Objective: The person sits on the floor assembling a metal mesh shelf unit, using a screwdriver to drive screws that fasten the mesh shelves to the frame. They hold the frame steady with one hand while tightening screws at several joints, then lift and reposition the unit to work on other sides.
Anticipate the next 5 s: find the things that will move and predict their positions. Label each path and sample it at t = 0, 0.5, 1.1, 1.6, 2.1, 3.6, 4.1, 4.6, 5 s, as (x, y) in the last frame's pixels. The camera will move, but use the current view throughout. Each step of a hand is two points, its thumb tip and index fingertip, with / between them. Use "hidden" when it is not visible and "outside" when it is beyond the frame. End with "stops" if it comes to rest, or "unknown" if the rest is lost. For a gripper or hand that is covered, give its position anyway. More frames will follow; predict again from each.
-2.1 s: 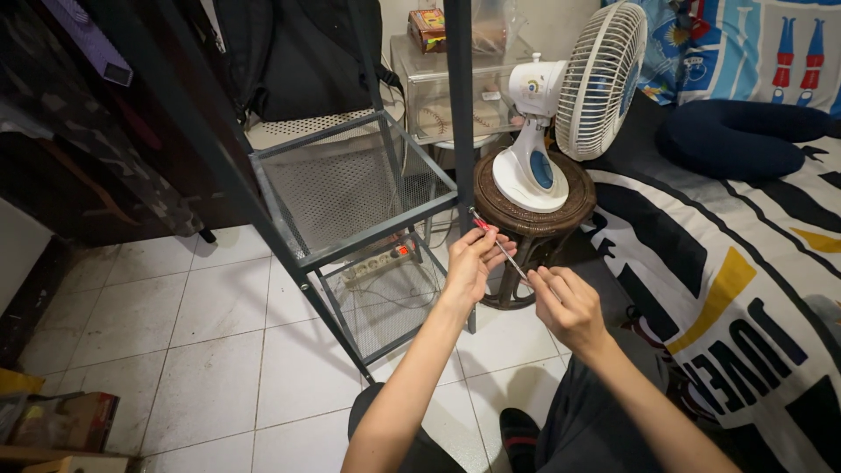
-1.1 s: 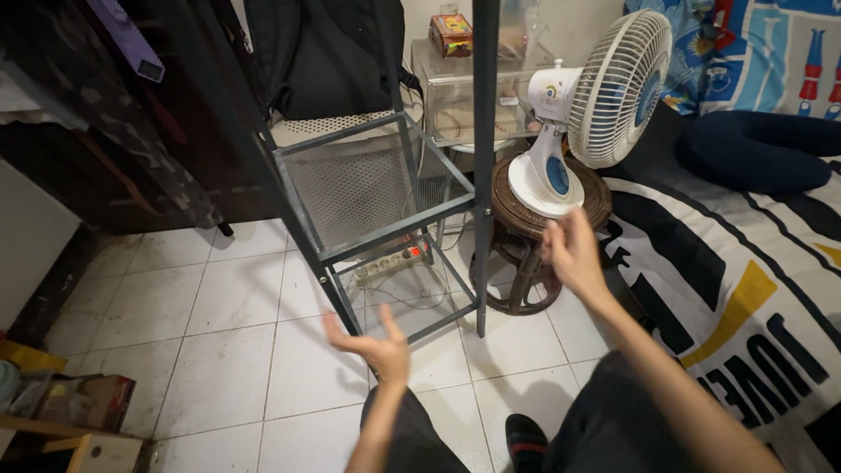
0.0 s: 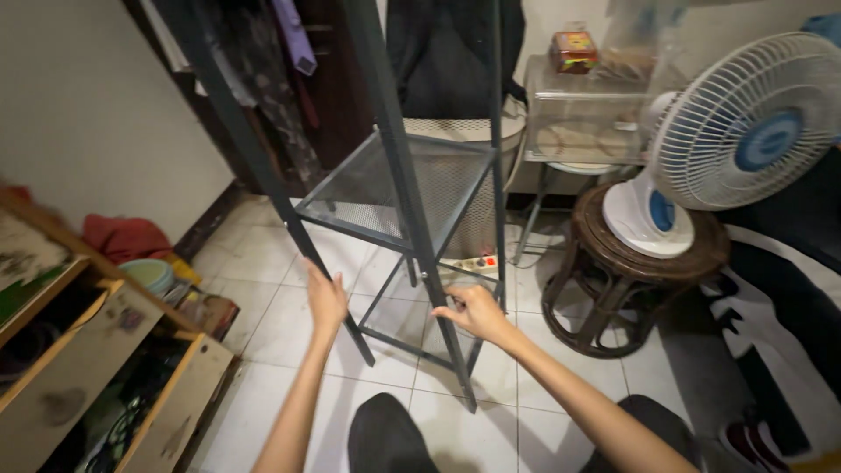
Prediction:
dark metal shelf frame: (401, 194) (400, 191) (398, 190) (340, 195) (322, 209) (332, 211) (336, 210) (331, 210) (329, 213)
red-handled screwdriver: hidden hidden hidden hidden hidden hidden hidden (411, 305) (403, 248)
left hand: (338, 269)/(304, 249) (445, 329)/(420, 315) (389, 348)/(357, 320) (295, 326)/(255, 301) (274, 322)/(228, 298) (382, 370)/(362, 347) (378, 372)/(358, 344) (380, 351)/(337, 328) (365, 312)/(328, 278)
right hand: (434, 314)/(446, 300) (494, 194)/(507, 169) (480, 207)/(482, 198) (427, 262)/(436, 252) (382, 316)/(388, 293) (455, 288)/(450, 287) (421, 336)/(420, 336) (420, 308)/(404, 297) (390, 302)/(373, 298)

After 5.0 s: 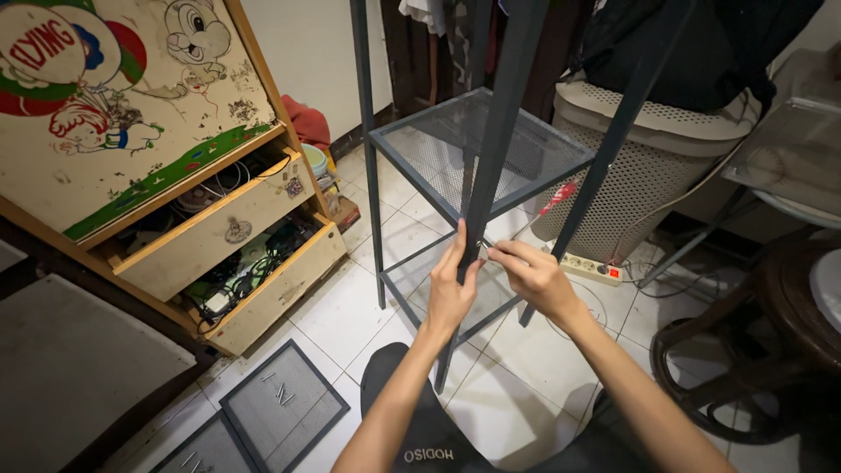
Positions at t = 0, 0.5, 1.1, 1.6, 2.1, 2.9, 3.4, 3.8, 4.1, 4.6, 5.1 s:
dark metal shelf frame: (481, 155) (480, 153) (481, 153) (483, 155) (483, 155) (483, 155) (478, 155) (476, 155) (477, 155) (458, 164) (452, 160)
red-handled screwdriver: (541, 214) (528, 209) (485, 259) (454, 294) (440, 278) (437, 279) (435, 277) (435, 282) (523, 281) (640, 175) (640, 151)
left hand: (477, 260)/(460, 214) (474, 261)/(461, 217) (470, 273)/(455, 236) (437, 312)/(442, 298) (408, 291)/(411, 262) (379, 297)/(416, 253) (455, 270)/(457, 213) (469, 275)/(450, 225) (464, 281)/(450, 239) (556, 278)/(549, 250) (586, 180)/(572, 165)
right hand: (505, 260)/(493, 249) (509, 260)/(489, 249) (489, 258)/(492, 258) (489, 249)/(483, 256) (491, 249)/(479, 254) (487, 251)/(476, 258) (484, 252)/(470, 258) (489, 253)/(479, 257) (549, 241)/(540, 240) (608, 186)/(610, 176) (604, 183)/(601, 172)

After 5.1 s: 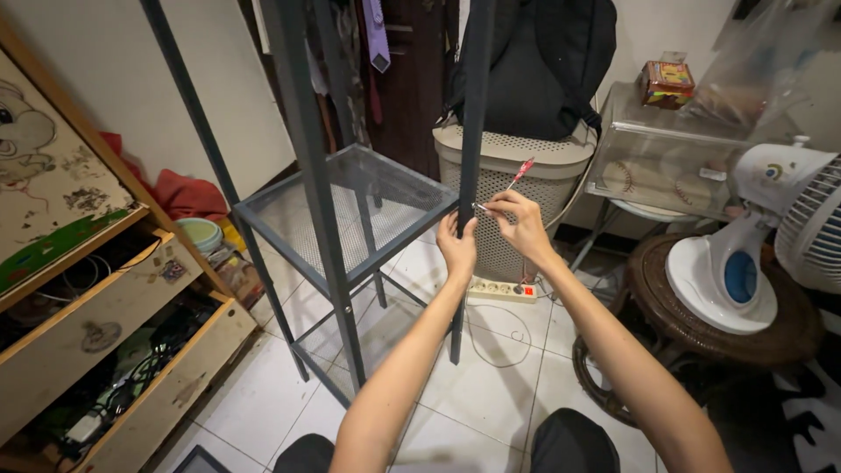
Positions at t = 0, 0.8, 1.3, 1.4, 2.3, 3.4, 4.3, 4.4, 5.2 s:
dark metal shelf frame: (348, 213) (347, 212) (348, 212) (348, 211) (349, 212) (354, 212) (361, 209) (365, 209) (377, 202)
red-handled screwdriver: (514, 181) (510, 167) (505, 162) (501, 161) (477, 239) (473, 251) hidden hidden hidden
left hand: (476, 214)/(462, 202) (475, 215)/(464, 203) (475, 215)/(465, 206) (475, 216)/(464, 206) (457, 291)/(450, 269) (456, 329)/(455, 311) (355, 330)/(360, 330) (325, 306)/(322, 297) (297, 280)/(289, 279)
right hand: (491, 214)/(487, 205) (499, 222)/(483, 207) (502, 221)/(482, 206) (499, 221)/(481, 206) (481, 209)/(479, 224) (482, 196)/(474, 214) (352, 312)/(361, 294) (357, 314)/(366, 301) (467, 278)/(475, 266)

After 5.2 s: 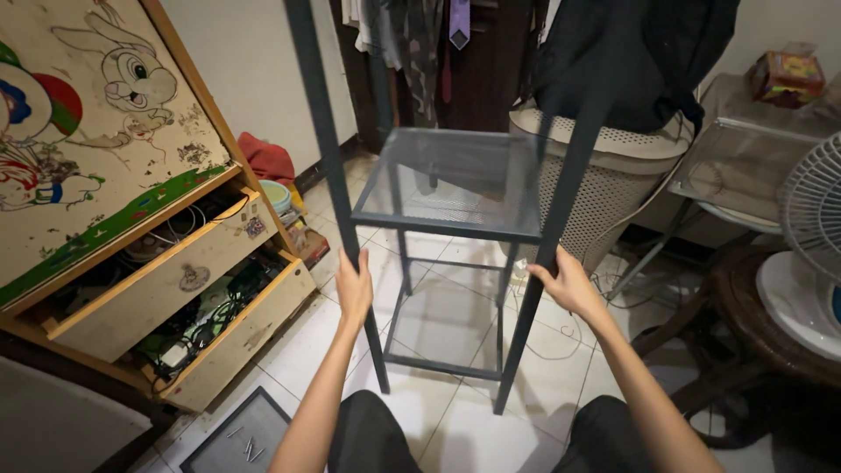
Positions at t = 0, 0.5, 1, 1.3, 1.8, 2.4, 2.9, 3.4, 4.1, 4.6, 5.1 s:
dark metal shelf frame: (449, 181) (439, 178) (399, 283) stops
red-handled screwdriver: hidden hidden (399, 360) (356, 397) (358, 418) (377, 434) (396, 449) (381, 415) (498, 307) hidden hidden
square mesh shelf panel: (243, 440) (243, 440) (243, 440) (243, 440) (251, 468) (300, 464) (293, 462) (220, 418) outside outside outside
left hand: (365, 248)/(357, 247) (381, 292)/(362, 272) (306, 444)/(273, 430) outside outside outside outside outside outside (252, 446)/(269, 386) (424, 351)/(405, 315)
right hand: (530, 266)/(539, 255) (532, 242)/(549, 238) (350, 394)/(349, 381) (322, 449)/(306, 435) (341, 456)/(325, 455) (348, 456)/(369, 427) (340, 433)/(349, 428) (312, 391)/(321, 388) (408, 263)/(407, 261) (545, 223)/(535, 228) (633, 186)/(618, 196)

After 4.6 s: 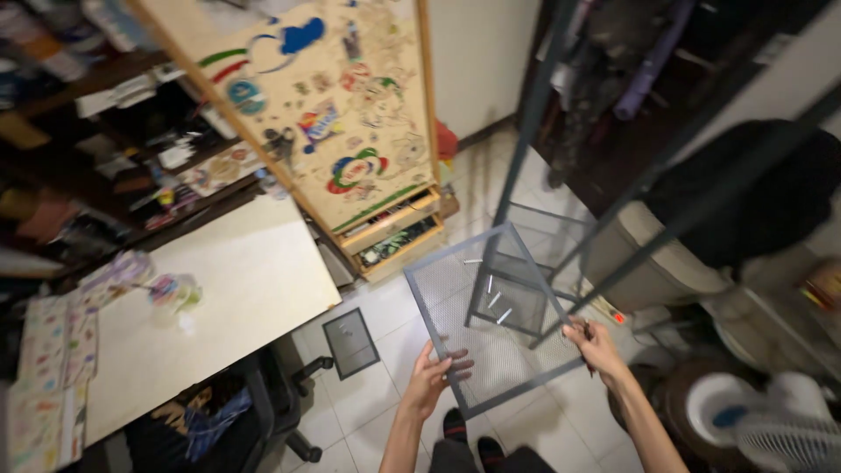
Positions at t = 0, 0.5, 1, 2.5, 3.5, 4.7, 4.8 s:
red-handled screwdriver: hidden hidden hidden (602, 251) (673, 315) (602, 317) (596, 318)
square mesh shelf panel: (494, 315) (534, 320) (540, 300) (555, 235) (542, 207) (531, 210) (529, 210)
silver screw: hidden hidden hidden (566, 232) (653, 285) (584, 285) (578, 289)
left hand: (448, 354)/(447, 334) (493, 350)/(491, 329) (497, 334)/(487, 315) (509, 238)/(503, 229) (527, 229)/(508, 224) (512, 234)/(499, 227) (510, 234)/(497, 227)
right hand: (559, 322)/(560, 316) (603, 327)/(605, 321) (602, 304)/(601, 295) (564, 249)/(561, 236) (657, 282)/(649, 279) (587, 280)/(582, 267) (579, 280)/(576, 280)

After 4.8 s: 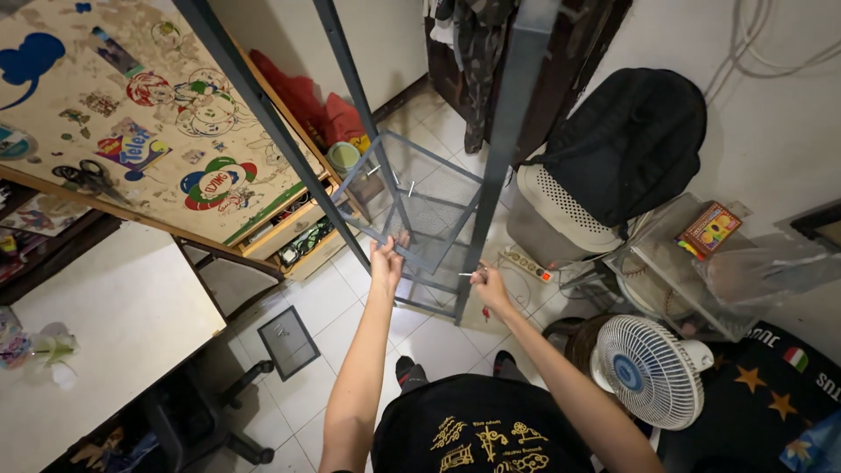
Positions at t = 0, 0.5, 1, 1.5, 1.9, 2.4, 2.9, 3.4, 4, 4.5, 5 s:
red-handled screwdriver: (485, 302) (485, 322) (489, 312) (482, 316) (495, 312) (532, 232) (514, 284) (485, 310) stops
silver screw: (467, 275) (458, 299) (466, 285) (462, 285) (480, 280) (486, 269) (491, 258) (465, 279) stops
left hand: (392, 229)/(382, 222) (388, 233)/(378, 226) (392, 234)/(379, 226) (391, 228)/(379, 221) (395, 221)/(383, 215) (391, 220)/(377, 215) (398, 221)/(380, 213) (399, 222)/(384, 215) (402, 225)/(388, 220) stops
right hand: (466, 265)/(464, 266) (456, 293)/(453, 283) (466, 287)/(467, 286) (465, 286)/(465, 286) (482, 276)/(482, 276) (528, 184)/(522, 183) (491, 249)/(493, 244) (467, 277)/(465, 275) stops

